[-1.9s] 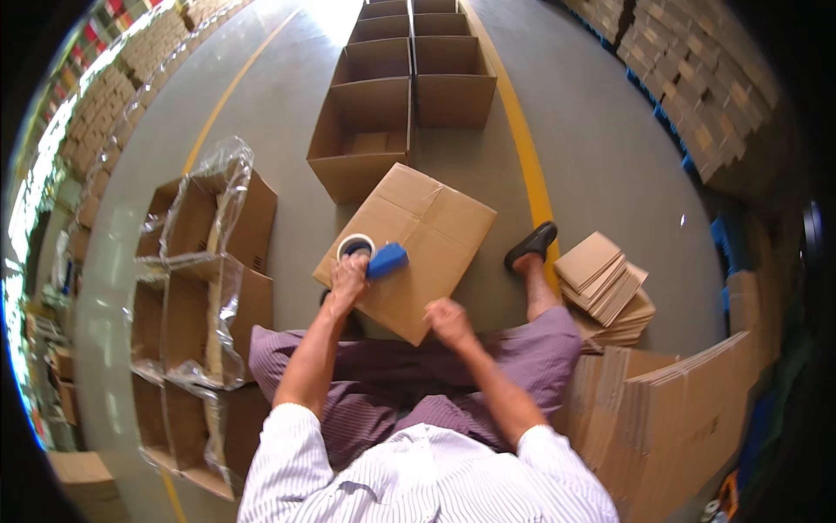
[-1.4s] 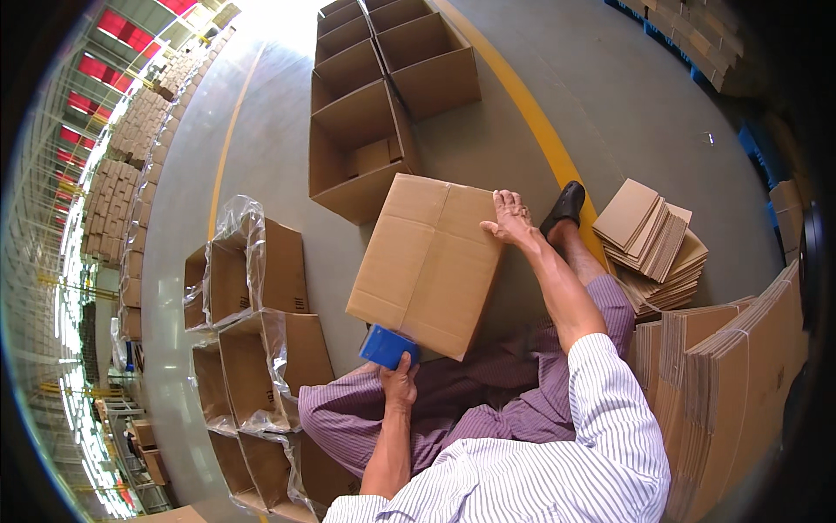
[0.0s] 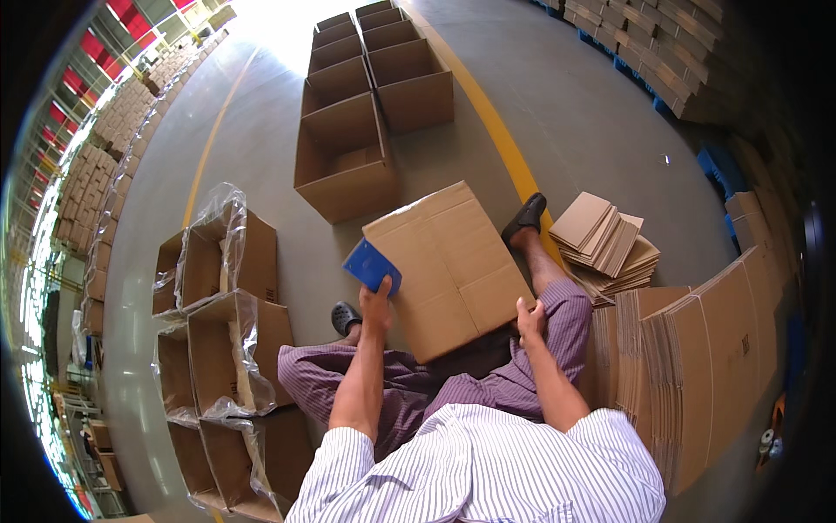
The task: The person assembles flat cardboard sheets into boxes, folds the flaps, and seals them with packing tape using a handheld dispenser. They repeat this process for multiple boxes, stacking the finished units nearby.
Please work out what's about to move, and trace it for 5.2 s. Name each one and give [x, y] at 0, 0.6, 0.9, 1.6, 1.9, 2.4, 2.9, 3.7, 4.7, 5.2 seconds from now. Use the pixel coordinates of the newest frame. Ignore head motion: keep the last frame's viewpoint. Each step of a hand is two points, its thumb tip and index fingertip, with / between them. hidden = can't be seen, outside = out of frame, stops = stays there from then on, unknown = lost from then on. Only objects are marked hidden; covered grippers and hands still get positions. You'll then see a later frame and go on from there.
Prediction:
brown cardboard box: [447, 271] [437, 238] stops
blue tape dispenser with tape roll: [372, 268] [370, 295] [384, 298] [434, 344] [368, 314] [374, 317] [377, 318] [372, 318] [364, 309] [326, 313]
left hand: [388, 279]/[380, 271] [364, 323]/[360, 307] [371, 323]/[378, 301] [417, 361]/[410, 340] [357, 324]/[346, 310] [369, 318]/[354, 313] [375, 319]/[355, 317] [374, 317]/[356, 313] [360, 310]/[346, 305] [321, 313]/[310, 306]
right hand: [519, 297]/[527, 301] [427, 300]/[425, 308] [430, 326]/[448, 279] [470, 324]/[470, 326] [536, 290]/[535, 292] [520, 272]/[524, 277] [515, 279]/[518, 284] [482, 293]/[476, 299] [492, 278]/[487, 292] [493, 278]/[492, 297]

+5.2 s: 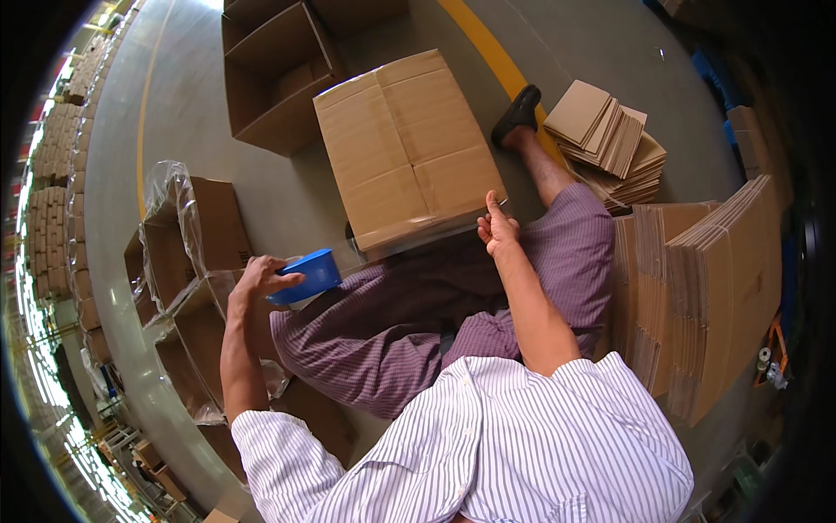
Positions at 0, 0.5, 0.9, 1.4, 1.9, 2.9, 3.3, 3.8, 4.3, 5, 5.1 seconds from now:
blue tape dispenser with tape roll: [304, 277] [325, 265] [327, 254] [373, 143] [382, 138] stops
left hand: [299, 279]/[285, 271] [331, 259]/[313, 258] [328, 238]/[310, 249] [376, 165]/[366, 151] [443, 223]/[434, 205] [378, 237]/[361, 221] [374, 240]/[373, 237] [399, 242]/[361, 241] [395, 242]/[395, 234] [356, 221]/[373, 214] [357, 222]/[364, 224]
right hand: [489, 190]/[490, 210] [491, 191]/[494, 211] [480, 192]/[485, 210] [474, 214]/[481, 213] [473, 213]/[483, 208] [516, 191]/[515, 178] [512, 192]/[518, 191] [498, 198]/[503, 196] [494, 200]/[497, 199] [504, 162]/[499, 172] [502, 163]/[498, 173]

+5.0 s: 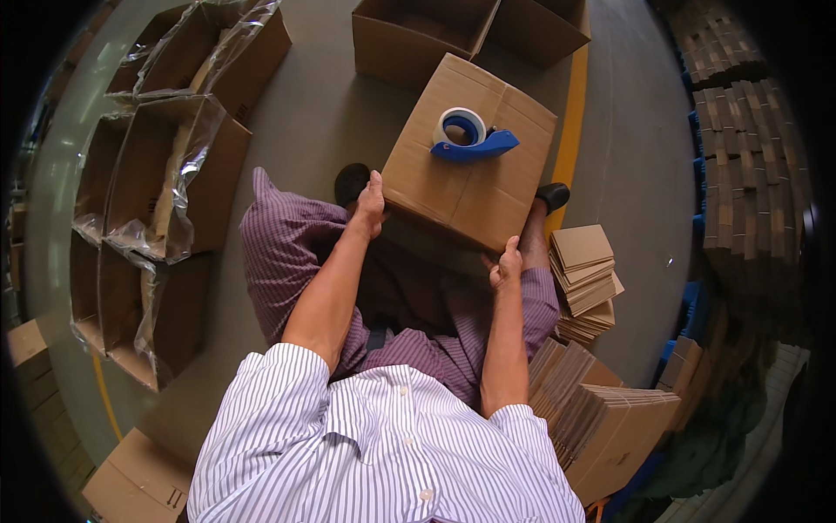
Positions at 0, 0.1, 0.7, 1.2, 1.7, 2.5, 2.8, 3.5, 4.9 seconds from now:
left hand: [373, 171]/[384, 178] [374, 173]/[371, 178] [396, 223]/[397, 187] [494, 257]/[514, 232] [419, 230]/[441, 213] [413, 216]/[418, 201] [388, 201]/[396, 192] [379, 204]/[379, 192] [423, 160]/[439, 124]
right hand: [516, 234]/[501, 237] [514, 234]/[501, 237] [510, 233]/[501, 241] [510, 232]/[500, 236] [484, 237]/[505, 237] [464, 237]/[469, 228] [481, 245]/[489, 235] [497, 256]/[508, 253] [429, 250]/[455, 219]

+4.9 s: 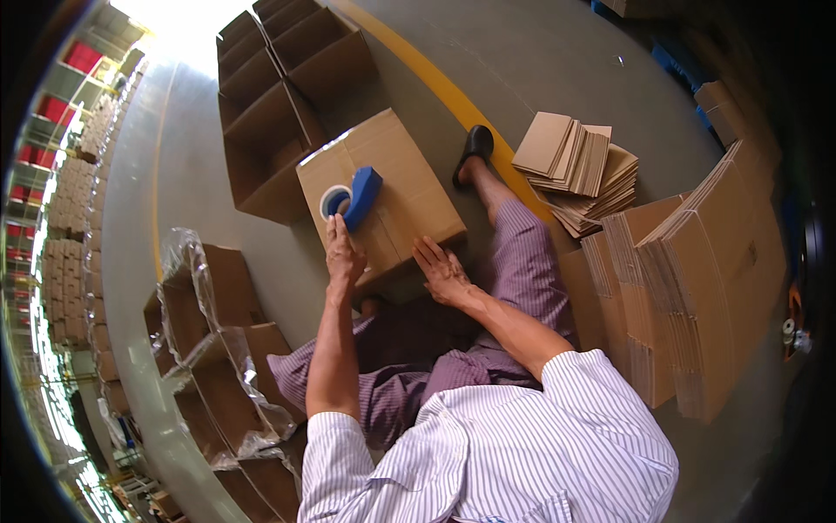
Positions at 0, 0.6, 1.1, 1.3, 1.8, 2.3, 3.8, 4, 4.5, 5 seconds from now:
brown cardboard box: [380, 200] [380, 200] [380, 200] [380, 200] [391, 197] [416, 175] [394, 123] [364, 175] [370, 231] [403, 232]
blue tape dispenser with tape roll: [351, 200] [333, 234] [228, 360] [232, 345] [249, 341] [249, 329] [258, 316] [258, 314] [252, 327] [252, 326]
left hand: [355, 243]/[336, 214] [345, 259]/[333, 250] [239, 365]/[239, 369] [238, 356]/[240, 357] [248, 347]/[248, 346] [254, 333]/[258, 336] [260, 324]/[263, 327] [259, 323]/[262, 325] [255, 332]/[259, 335] [253, 333]/[256, 335]
right hand: [426, 285]/[416, 250] [433, 271]/[423, 239] [403, 289]/[381, 255] [426, 257]/[422, 226] [446, 210]/[472, 197] [534, 180]/[554, 180] [436, 104]/[460, 94] [386, 163]/[398, 160] [464, 279]/[465, 266] [434, 289]/[449, 289]

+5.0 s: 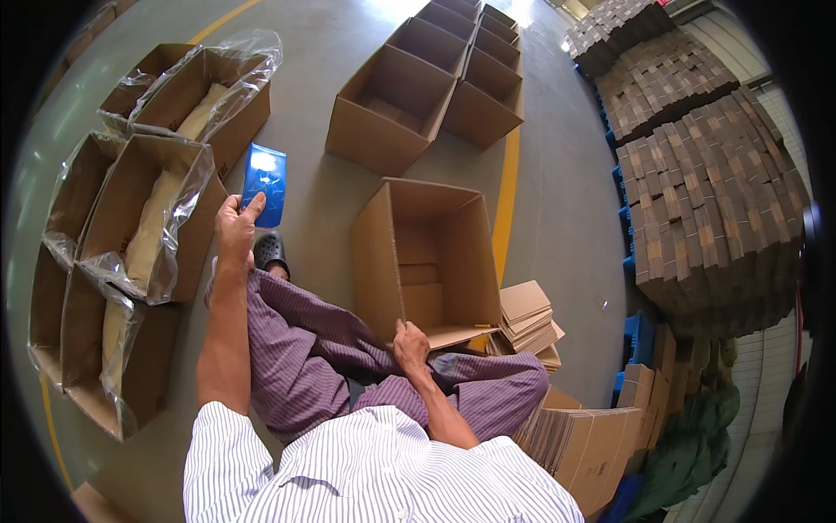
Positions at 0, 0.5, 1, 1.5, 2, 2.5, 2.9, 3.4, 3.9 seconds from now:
brown cardboard box: [426, 264] [456, 239] [470, 221] [486, 165] [488, 146] [491, 159] stops
blue tape dispenser with tape roll: [264, 186] [244, 192] [256, 186] [253, 187] [254, 190] [350, 187] [414, 272] [290, 227] [210, 338]
left hand: [260, 192]/[255, 196] [247, 200]/[243, 206] [243, 204]/[239, 210] [232, 205]/[224, 211] [245, 203]/[236, 209] [265, 194]/[259, 201] [259, 184]/[260, 192] [201, 179]/[204, 186] [224, 358]/[216, 352]
right hand: [398, 319]/[402, 329] [442, 291]/[451, 291] [451, 269]/[462, 283] [460, 192]/[473, 221] [474, 174]/[480, 187] [449, 306]/[447, 292] [526, 381]/[539, 372] [580, 430]/[587, 432] [588, 442]/[588, 442]

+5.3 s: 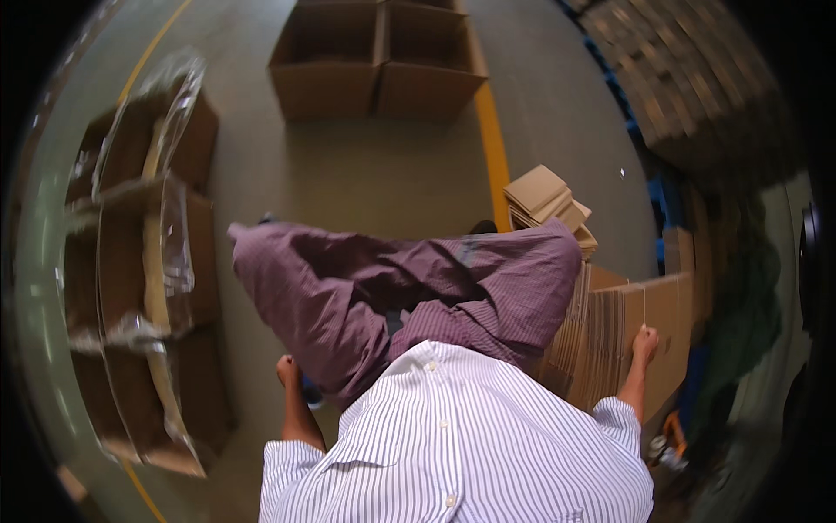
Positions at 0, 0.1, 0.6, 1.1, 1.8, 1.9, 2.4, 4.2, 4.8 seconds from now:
blue tape dispenser with tape roll: [311, 391] [396, 455] stops
strapped bundle of flat cardboard boxes: [640, 343] [640, 343] [640, 343] [631, 365] [627, 369] [628, 371] [628, 372] [619, 364] [630, 362]
left hand: [294, 356]/[295, 358] [288, 337]/[288, 339] [247, 225]/[253, 226] [501, 136]/[498, 130] [637, 286]/[643, 273] [639, 287]/[643, 276] [644, 288]/[646, 278] [652, 308]/[646, 300] [695, 281]/[686, 289]
right hand: [644, 324]/[646, 330] [644, 327]/[644, 332] [635, 321]/[634, 328] [602, 374]/[606, 388] [618, 418]/[620, 426] [613, 415]/[616, 422] [589, 392]/[606, 394] [533, 479]/[533, 463] [545, 482]/[542, 460]

